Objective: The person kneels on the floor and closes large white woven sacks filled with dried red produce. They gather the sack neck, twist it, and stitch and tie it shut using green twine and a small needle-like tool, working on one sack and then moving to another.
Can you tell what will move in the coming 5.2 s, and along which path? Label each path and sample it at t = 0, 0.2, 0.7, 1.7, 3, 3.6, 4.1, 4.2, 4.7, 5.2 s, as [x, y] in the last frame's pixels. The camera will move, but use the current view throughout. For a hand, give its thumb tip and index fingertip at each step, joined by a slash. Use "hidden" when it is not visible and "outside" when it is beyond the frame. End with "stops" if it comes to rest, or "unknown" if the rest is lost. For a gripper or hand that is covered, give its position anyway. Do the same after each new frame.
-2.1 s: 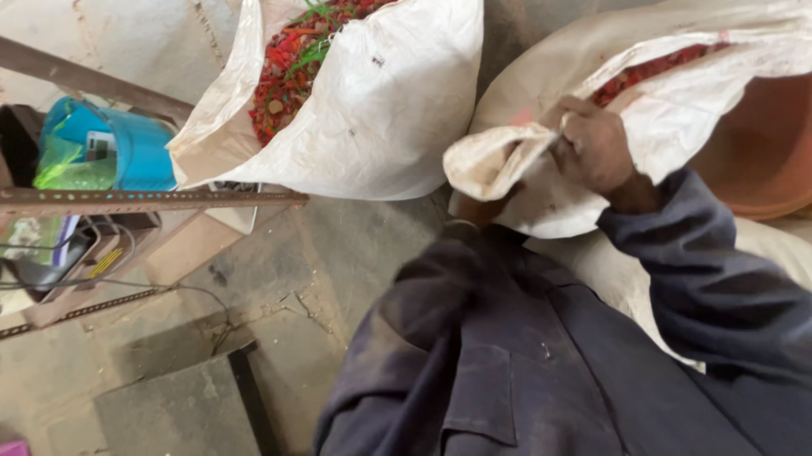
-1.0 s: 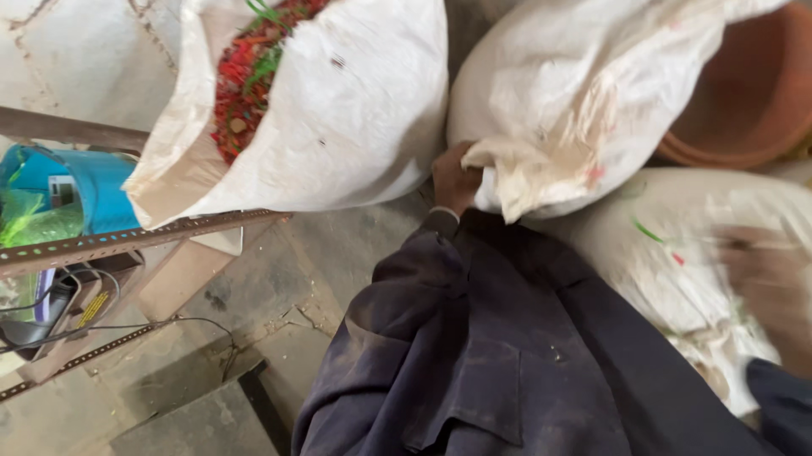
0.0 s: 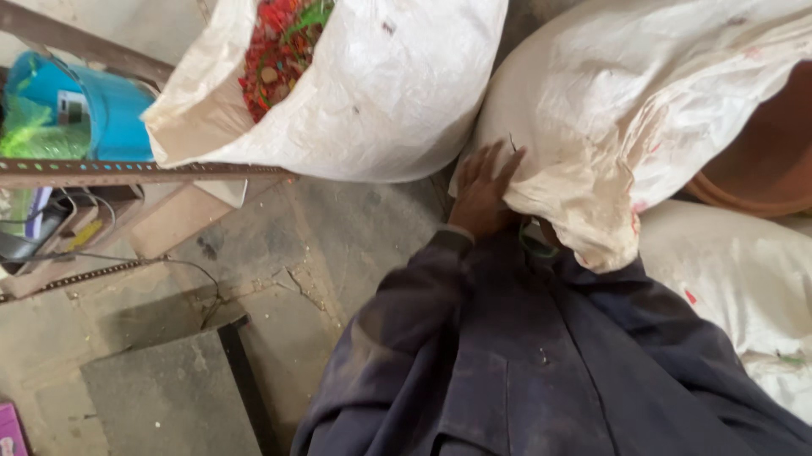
large white woven sack: [615, 114] [622, 106] [619, 102] [612, 132] [611, 152] [607, 147] [610, 156] [611, 150] [614, 132] [614, 132]
green twine: [537, 247] [537, 244] [518, 244] [460, 245] [507, 241] [467, 258] [492, 239] [486, 238] [477, 264] [494, 230]
metal sack needle: [511, 141] [515, 139] [513, 130] hidden hidden [538, 295] [477, 284] [459, 271] [485, 205] [509, 143]
left hand: [524, 199]/[518, 154] [512, 183]/[532, 147] [519, 172]/[523, 162] [505, 185]/[522, 164] [510, 151]/[512, 153] [460, 213]/[470, 214] [511, 168]/[520, 155] [516, 171]/[517, 169] [491, 188]/[501, 190] [493, 189]/[504, 190]
right hand: [561, 194]/[556, 179] [559, 190]/[556, 175] [549, 128]/[532, 113] [420, 309]/[410, 315] [531, 276]/[534, 272] [514, 287]/[511, 284] [485, 290]/[490, 287] [480, 279]/[487, 270] [501, 209]/[507, 203] [513, 163]/[514, 159]

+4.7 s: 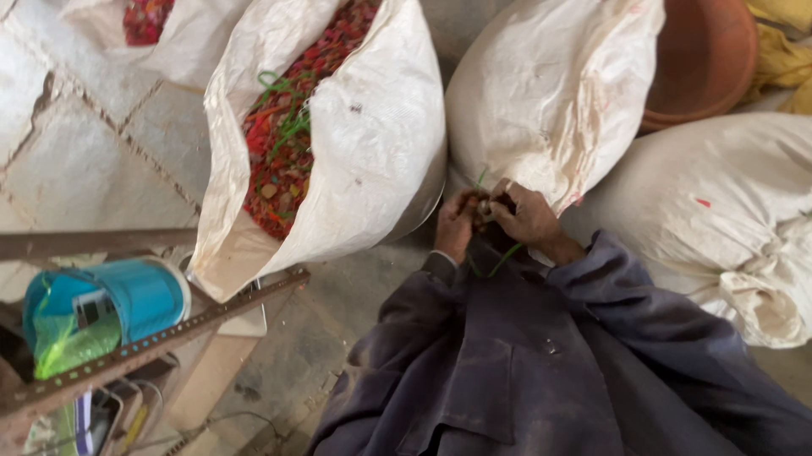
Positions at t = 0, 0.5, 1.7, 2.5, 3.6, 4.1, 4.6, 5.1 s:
large white woven sack: [556, 101] [556, 101] [556, 101] [556, 101] [583, 62] [577, 81] [579, 102] [575, 94]
green twine: [497, 262] [496, 228] [511, 236] [500, 265] [487, 154] [501, 183] [512, 207] [506, 151]
metal sack needle: [479, 210] [471, 153] [474, 158] [503, 185] [471, 132] [542, 106] [521, 224] [534, 220]
left hand: [474, 195]/[483, 193] [476, 195]/[486, 192] [486, 184]/[482, 176] [487, 186]/[491, 190] [529, 203]/[555, 172] [488, 155]/[480, 148] [497, 152]/[491, 124] [526, 172]/[518, 161]
right hand: [493, 206]/[495, 200] [482, 167]/[481, 163] [488, 168]/[488, 167] [495, 202]/[486, 202] [505, 136]/[507, 135] [555, 115]/[561, 111] [525, 235]/[522, 227] [533, 229]/[533, 224]

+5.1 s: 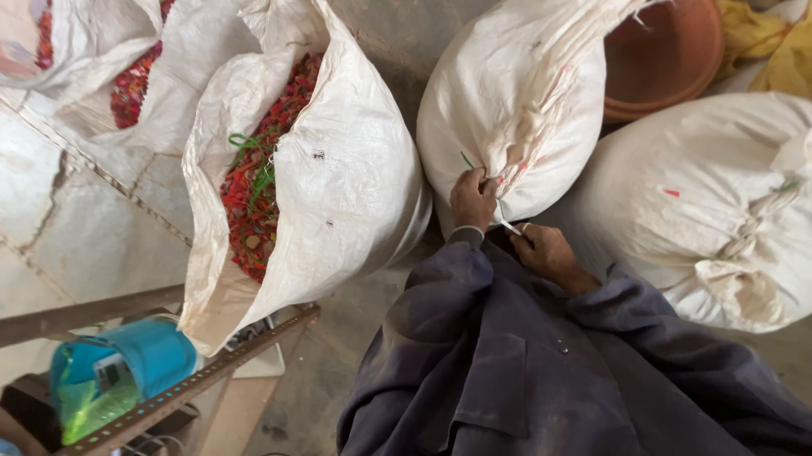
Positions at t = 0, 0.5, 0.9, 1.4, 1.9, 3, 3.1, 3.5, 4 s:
large white woven sack: [518, 108] [507, 75] [510, 50] [512, 70] [514, 67] [532, 77] [532, 75] [525, 73] [509, 74]
green twine: [472, 166] [463, 162] [458, 163] [493, 180] [508, 207] [506, 207] [499, 214] [492, 213] [509, 221]
metal sack needle: [510, 228] [449, 155] [441, 151] [470, 138] [507, 122] [505, 200] [505, 205] hidden hidden
left hand: [496, 183]/[487, 173] [474, 179]/[468, 169] [472, 203]/[472, 170] [445, 183]/[433, 173] [454, 183]/[445, 178] [461, 177]/[460, 177] [460, 178]/[460, 178] [469, 187]/[468, 185] [462, 190]/[463, 188]
right hand: [510, 237]/[510, 232] [476, 159]/[476, 153] [465, 162]/[467, 150] [503, 169]/[501, 175] [507, 139]/[509, 152] [536, 205]/[525, 207] [520, 216]/[513, 214] [481, 200]/[476, 196] [489, 202]/[483, 195]

